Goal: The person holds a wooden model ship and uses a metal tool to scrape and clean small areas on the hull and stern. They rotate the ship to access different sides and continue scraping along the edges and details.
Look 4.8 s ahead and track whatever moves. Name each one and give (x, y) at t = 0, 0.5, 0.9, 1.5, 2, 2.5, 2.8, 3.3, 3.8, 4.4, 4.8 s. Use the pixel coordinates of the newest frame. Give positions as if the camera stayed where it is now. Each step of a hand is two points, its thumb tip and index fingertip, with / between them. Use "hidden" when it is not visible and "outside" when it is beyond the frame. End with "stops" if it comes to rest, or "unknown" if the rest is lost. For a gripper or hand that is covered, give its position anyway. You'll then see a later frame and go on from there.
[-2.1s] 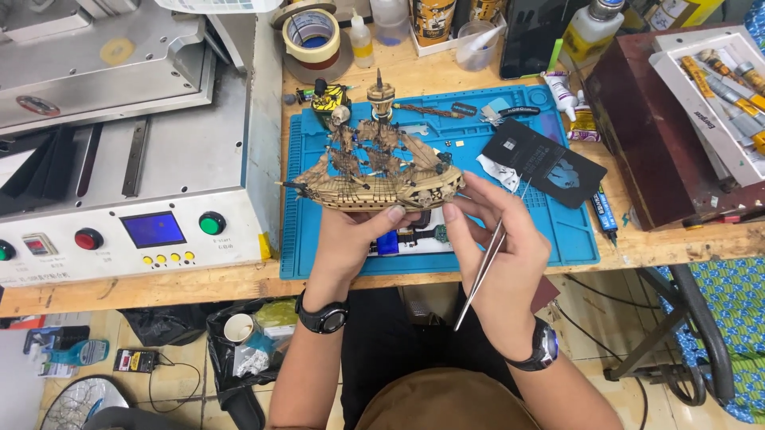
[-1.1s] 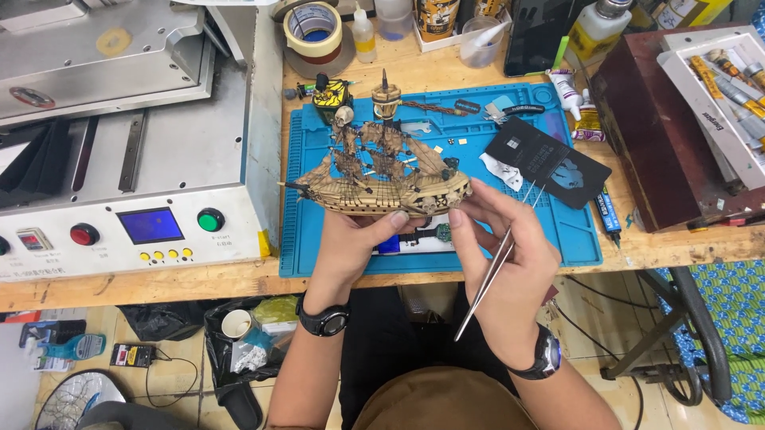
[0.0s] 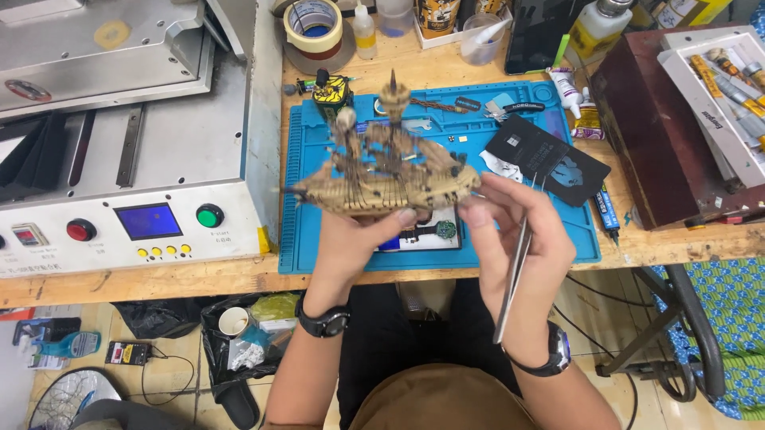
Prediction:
wooden model ship: (387, 182) (393, 39) (388, 32) (400, 47) (401, 45) (397, 57) (392, 81) (389, 99) (390, 115) stops
metal tweezers: (516, 268) (527, 248) (512, 231) (492, 206) stops
left hand: (413, 213)/(404, 184) (416, 76)/(406, 54) (406, 68)/(399, 48) (415, 83)/(412, 67) (411, 82)/(413, 72) (416, 104)/(415, 91) (418, 129)/(403, 64) (398, 117)/(407, 65) (370, 90)/(402, 77) (370, 97)/(399, 77) (373, 99)/(399, 75)
right hand: (471, 207)/(487, 179) (514, 206)/(524, 207) (518, 205)/(519, 197) (527, 73)/(513, 28) (510, 53)/(475, 11) (489, 107)/(500, 25) (484, 110)/(509, 29) (485, 112)/(513, 44) (485, 123)/(520, 65) stops

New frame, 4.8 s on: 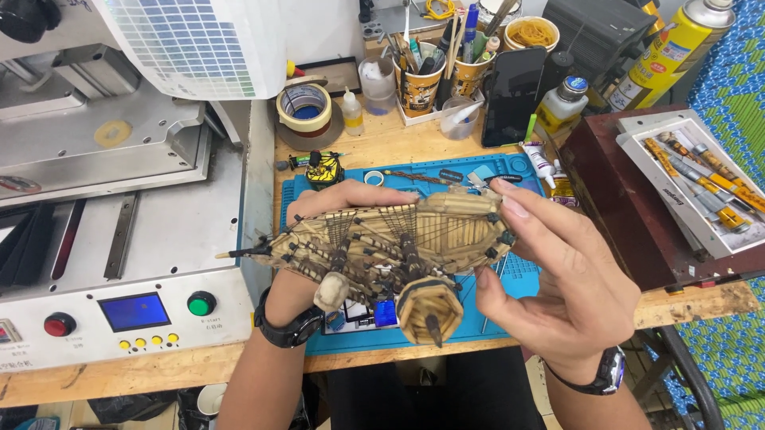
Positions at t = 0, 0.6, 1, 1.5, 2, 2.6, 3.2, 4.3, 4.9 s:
wooden model ship: (392, 244) (391, 243) (393, 245) (394, 246) (391, 248) (388, 248) (389, 250) (387, 248) (386, 191)
left hand: (378, 222)/(399, 195) (380, 218)/(399, 198) (387, 229)/(400, 194) (387, 228)/(401, 195) (385, 228)/(400, 196) (381, 225)/(398, 198) (381, 220)/(399, 198) (379, 220)/(399, 199) (408, 230)/(401, 225)
right hand: (484, 248)/(511, 208) (486, 247)/(512, 210) (494, 247)/(515, 205) (490, 248)/(515, 206) (491, 249)/(515, 208) (487, 249)/(512, 207) (489, 250)/(511, 211) (490, 251)/(511, 208) (476, 235)/(502, 176)

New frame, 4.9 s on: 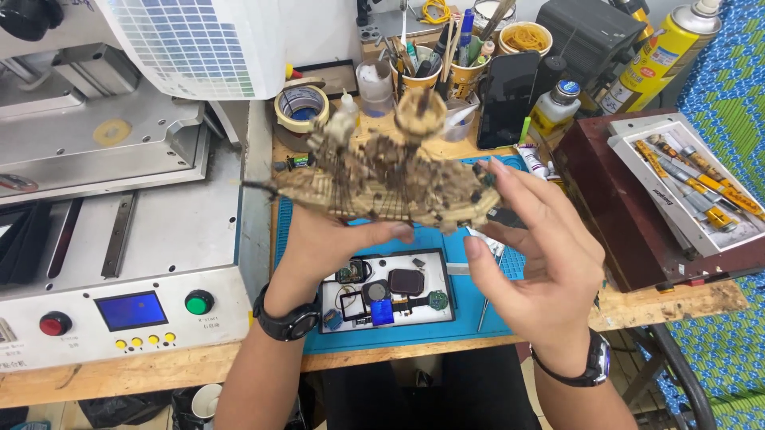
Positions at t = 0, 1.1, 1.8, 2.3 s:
wooden model ship: (386, 189) (396, 167) (396, 168) (398, 161)
left hand: (407, 227)/(400, 222) (415, 205)/(412, 211) (416, 210)/(412, 185) (415, 195)/(409, 173)
right hand: (474, 231)/(499, 174) (467, 210)/(488, 157) (469, 204)/(489, 161) (451, 174)/(433, 153)

